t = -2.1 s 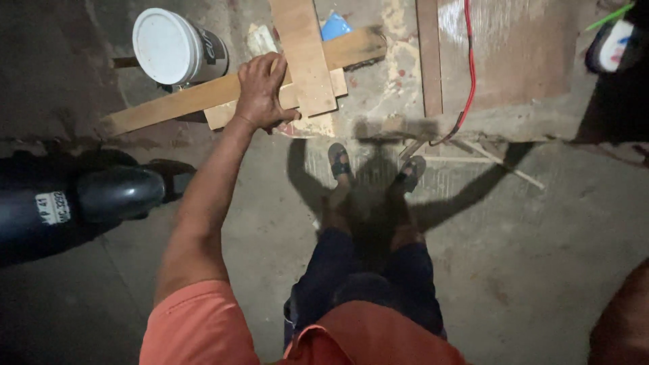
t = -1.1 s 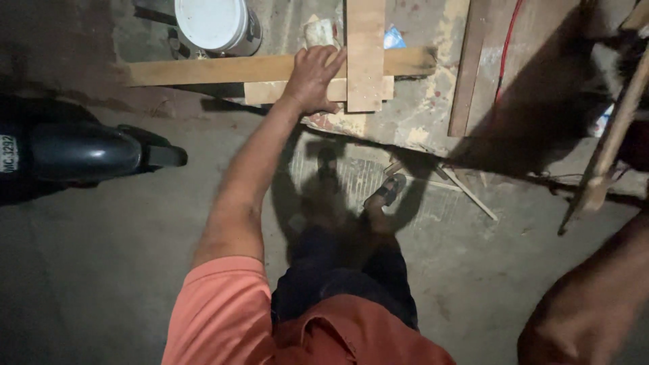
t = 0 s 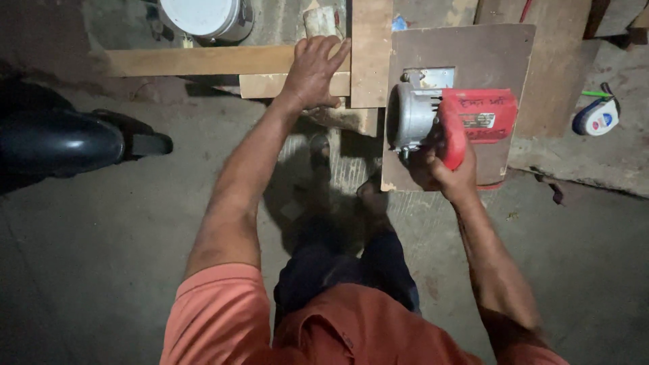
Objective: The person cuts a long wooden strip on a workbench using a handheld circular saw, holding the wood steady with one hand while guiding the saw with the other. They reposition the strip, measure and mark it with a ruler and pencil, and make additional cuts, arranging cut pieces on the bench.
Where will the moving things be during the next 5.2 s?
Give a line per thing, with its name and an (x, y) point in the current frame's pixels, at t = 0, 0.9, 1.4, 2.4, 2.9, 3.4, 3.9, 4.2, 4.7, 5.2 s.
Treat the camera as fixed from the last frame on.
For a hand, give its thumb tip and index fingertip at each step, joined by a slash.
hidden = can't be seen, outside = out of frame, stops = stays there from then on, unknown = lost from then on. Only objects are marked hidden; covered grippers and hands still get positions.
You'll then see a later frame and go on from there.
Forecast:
red circular saw with board base: (456, 114) (455, 91) (453, 75) (464, 38) (594, 77) (635, 129) outside outside outside outside
long wooden strip: (274, 60) (274, 61) (276, 61) (276, 62) (269, 64) (262, 61) (266, 61) (257, 60) (258, 59) (262, 65)
wooden T-square guide: (370, 56) (373, 58) (376, 57) (379, 58) (366, 54) (336, 46) (335, 41) (328, 29) (344, 44) (356, 46)
left hand: (337, 105)/(349, 41) (339, 106)/(350, 43) (341, 105)/(352, 42) (346, 110)/(356, 49) (338, 108)/(344, 47) (319, 109)/(318, 41) (319, 101)/(322, 35) (312, 103)/(316, 37) (323, 106)/(328, 37) (329, 101)/(342, 41)
right hand: (433, 159)/(440, 135) (438, 132)/(448, 107) (443, 116)/(453, 88) (452, 85)/(463, 53) (611, 150)/(611, 120) unknown

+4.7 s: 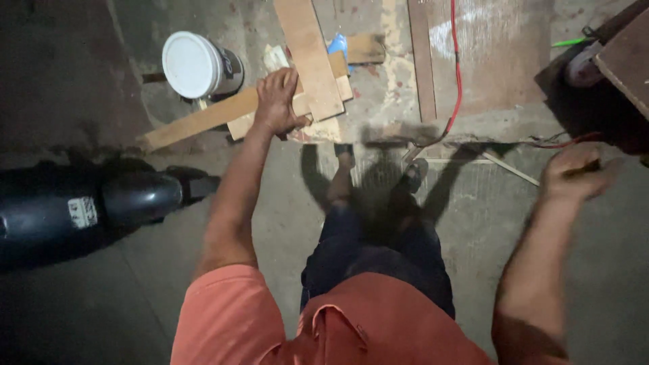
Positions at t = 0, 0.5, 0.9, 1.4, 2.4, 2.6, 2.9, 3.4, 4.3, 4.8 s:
long wooden strip: (243, 102) (249, 106) (260, 102) (262, 98) (253, 94) (255, 96) (267, 95) (250, 132) (292, 114) (315, 105)
wooden T-square guide: (312, 69) (320, 67) (314, 65) (292, 55) outside outside outside stops
red power cord: (458, 81) (458, 81) (458, 81) (458, 81) (458, 81) (458, 81) (458, 81) (458, 81) (458, 81) (456, 108)
left hand: (310, 126)/(296, 67) (313, 120)/(307, 68) (319, 122)/(304, 71) (289, 130)/(285, 95) unknown
right hand: (598, 147)/(591, 150) (358, 79)/(356, 76) (343, 67)/(342, 71) (339, 66)/(341, 71) (335, 97)/(339, 97) (336, 95)/(339, 96) (333, 97)/(338, 85) (324, 170)/(334, 150) (359, 226)/(370, 220) (444, 131)/(463, 130)

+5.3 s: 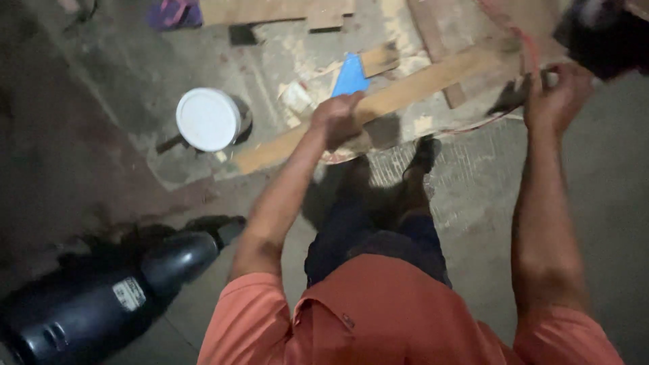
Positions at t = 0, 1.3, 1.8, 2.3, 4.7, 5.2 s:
long wooden strip: (375, 104) (429, 72) (410, 79) (393, 81) (401, 78) (401, 78)
blue and white tape measure: (595, 12) (595, 12) (595, 12) (595, 12) (551, 139) (539, 147)
red power cord: (533, 59) (549, 74) stops
left hand: (357, 122)/(363, 92) (291, 119)/(276, 116) (279, 127)/(267, 120) (267, 141)/(249, 140) unknown
right hand: (539, 79)/(554, 68) (332, 150)/(339, 132) (323, 154)/(333, 140) (595, 11)/(608, 5) (548, 130)/(538, 117) (539, 143)/(526, 130)

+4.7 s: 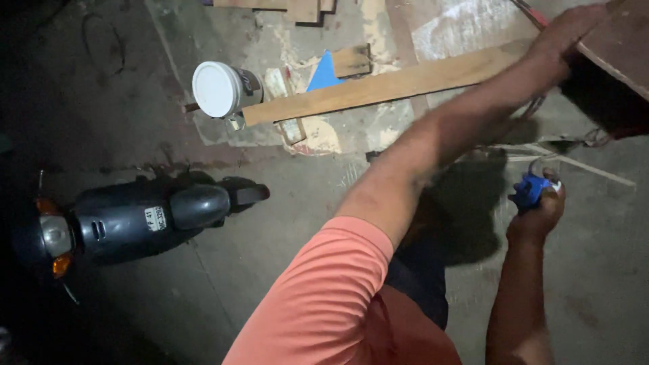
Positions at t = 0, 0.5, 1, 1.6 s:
blue and white tape measure: (533, 192) (518, 196) (473, 209) (324, 156)
right hand: (554, 183)/(551, 165) (538, 194)/(533, 176) (493, 217)/(495, 186) (376, 148)/(356, 140)

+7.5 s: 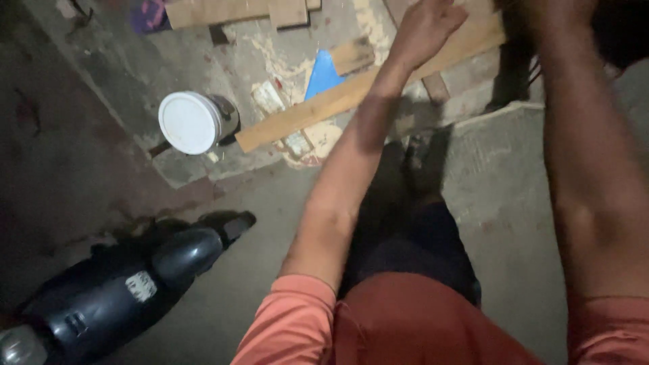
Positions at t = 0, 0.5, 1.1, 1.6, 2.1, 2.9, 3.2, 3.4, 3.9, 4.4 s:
long wooden strip: (367, 87) (367, 87) (367, 87) (355, 90) (358, 86) (361, 90) (360, 94) (352, 100) stops
wooden T-square guide: (286, 9) (292, 49) (298, 89) (305, 109) (298, 107) (289, 104) (292, 108) stops

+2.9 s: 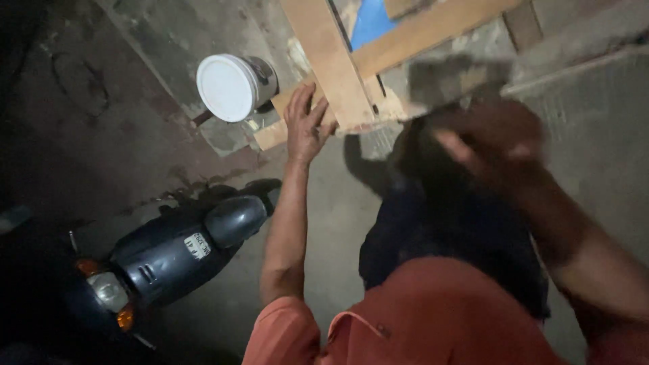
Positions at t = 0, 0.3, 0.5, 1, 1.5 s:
long wooden strip: (416, 36) (414, 41) (403, 49) stops
wooden T-square guide: (330, 63) (334, 68) (337, 74) stops
right hand: (445, 139)/(449, 125) (378, 103)/(363, 48) (380, 106)/(361, 58) (379, 102)/(361, 45) (377, 100)/(367, 46)

